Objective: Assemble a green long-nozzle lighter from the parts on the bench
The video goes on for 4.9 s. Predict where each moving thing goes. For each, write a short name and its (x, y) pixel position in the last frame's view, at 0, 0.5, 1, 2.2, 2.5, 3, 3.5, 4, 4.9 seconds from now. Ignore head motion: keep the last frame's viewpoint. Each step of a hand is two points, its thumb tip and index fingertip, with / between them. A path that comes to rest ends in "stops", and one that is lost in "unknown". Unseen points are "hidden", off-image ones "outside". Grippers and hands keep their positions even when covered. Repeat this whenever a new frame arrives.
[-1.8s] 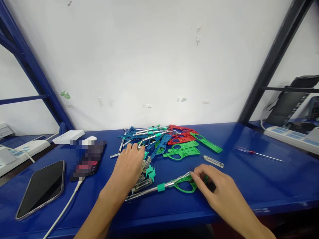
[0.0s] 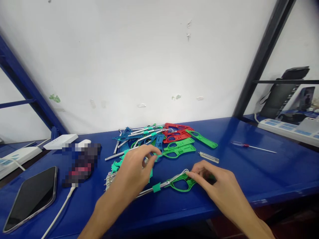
green lighter casing half: (189, 182) (192, 180) stops
teal plastic trigger: (155, 158) (180, 173) (180, 170) (182, 170) (186, 172) (185, 174) stops
left hand: (154, 155)/(160, 156) (179, 179)/(184, 166) (178, 172)/(182, 166) (182, 172)/(187, 168) (179, 170)/(187, 176) (177, 174)/(185, 177) (170, 174)/(181, 173) (177, 173)/(185, 173) (174, 171)/(184, 175)
right hand: (187, 171)/(193, 178) (191, 169)/(193, 171) (193, 167)/(193, 169) (194, 167)/(194, 172) (193, 166)/(193, 170) (194, 167)/(194, 170) (193, 165)/(192, 169) (194, 166)/(194, 169) (193, 171)/(191, 169)

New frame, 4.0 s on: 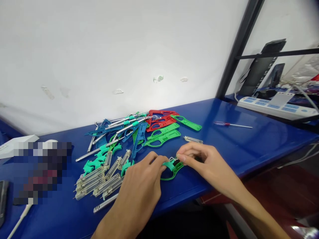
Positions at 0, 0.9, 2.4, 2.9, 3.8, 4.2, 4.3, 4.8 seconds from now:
green lighter casing half: (178, 167) (177, 168) (177, 168) (177, 168) (179, 164) (178, 162) stops
metal nozzle tube with teal collar: (135, 188) (135, 187) (137, 185) (137, 185) stops
left hand: (160, 164)/(169, 162) (157, 163)/(168, 164) (156, 168)/(169, 170) (162, 166)/(169, 169) (160, 167)/(169, 168) (159, 167)/(168, 169) stops
right hand: (177, 155)/(177, 158) (176, 160)/(174, 158) (179, 160)/(185, 169) (179, 161)/(186, 169) (174, 165)/(179, 161) (180, 153)/(180, 159) (179, 155)/(179, 160) (176, 159)/(177, 163)

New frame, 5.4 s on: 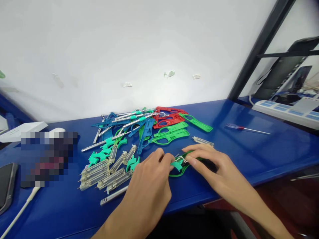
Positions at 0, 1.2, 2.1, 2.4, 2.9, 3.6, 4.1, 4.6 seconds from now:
right hand: (187, 158)/(185, 164) (185, 165)/(184, 167) (184, 164)/(182, 163) (185, 163)/(181, 161) (185, 163)/(181, 159) (182, 164)/(181, 163) (182, 163)/(182, 164) (184, 162)/(184, 165)

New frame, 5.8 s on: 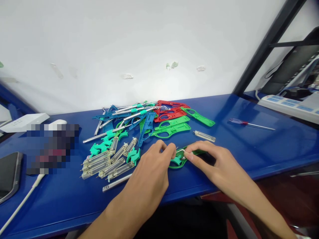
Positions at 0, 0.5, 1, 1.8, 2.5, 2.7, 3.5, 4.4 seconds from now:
left hand: (161, 157)/(174, 160) (161, 158)/(172, 161) (171, 158)/(174, 163) (166, 156)/(172, 160) (167, 158)/(172, 163) (163, 159)/(172, 162) (159, 164)/(172, 163) (164, 161)/(173, 161)
right hand: (186, 152)/(184, 156) (187, 151)/(185, 156) (187, 150)/(185, 155) (186, 151)/(185, 157) (188, 149)/(184, 156) (187, 150)/(185, 146) (187, 152)/(186, 145) (186, 152)/(186, 155)

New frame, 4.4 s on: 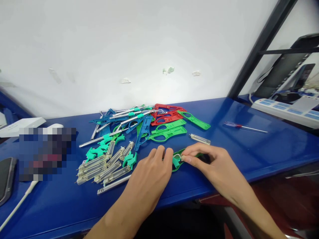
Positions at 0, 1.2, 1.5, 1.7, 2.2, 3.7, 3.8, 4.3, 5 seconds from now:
teal plastic trigger: (176, 161) (174, 159) (172, 159) (172, 158) (173, 159) (168, 159) (168, 158) (173, 158) (173, 160)
left hand: (161, 165)/(169, 164) (163, 162)/(170, 160) (157, 161)/(168, 159) (156, 161)/(167, 164) (153, 166)/(168, 168) (153, 163)/(168, 160) (153, 163)/(168, 160) (164, 158)/(169, 160) (171, 168)/(171, 159)
right hand: (181, 155)/(182, 158) (176, 161)/(174, 158) (178, 161)/(174, 157) (178, 161)/(175, 156) (179, 160)/(176, 156) (177, 161)/(170, 160) (177, 161)/(170, 161) (186, 152)/(181, 148) (192, 162)/(179, 152)

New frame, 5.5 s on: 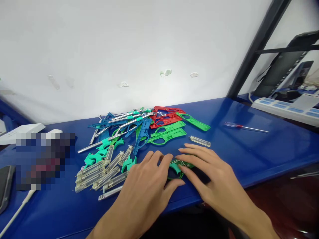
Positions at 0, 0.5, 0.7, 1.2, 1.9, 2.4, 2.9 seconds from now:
left hand: (178, 179)/(173, 163) (159, 169)/(161, 175) (159, 170)/(165, 176) (159, 167)/(167, 173) (158, 169)/(165, 178) (150, 178)/(168, 174) (141, 158)/(144, 153)
right hand: (184, 166)/(177, 160) (183, 167)/(177, 162) (183, 166)/(176, 152) (183, 166)/(174, 155) (183, 165)/(173, 163) (184, 167)/(174, 161) (202, 149)/(195, 143)

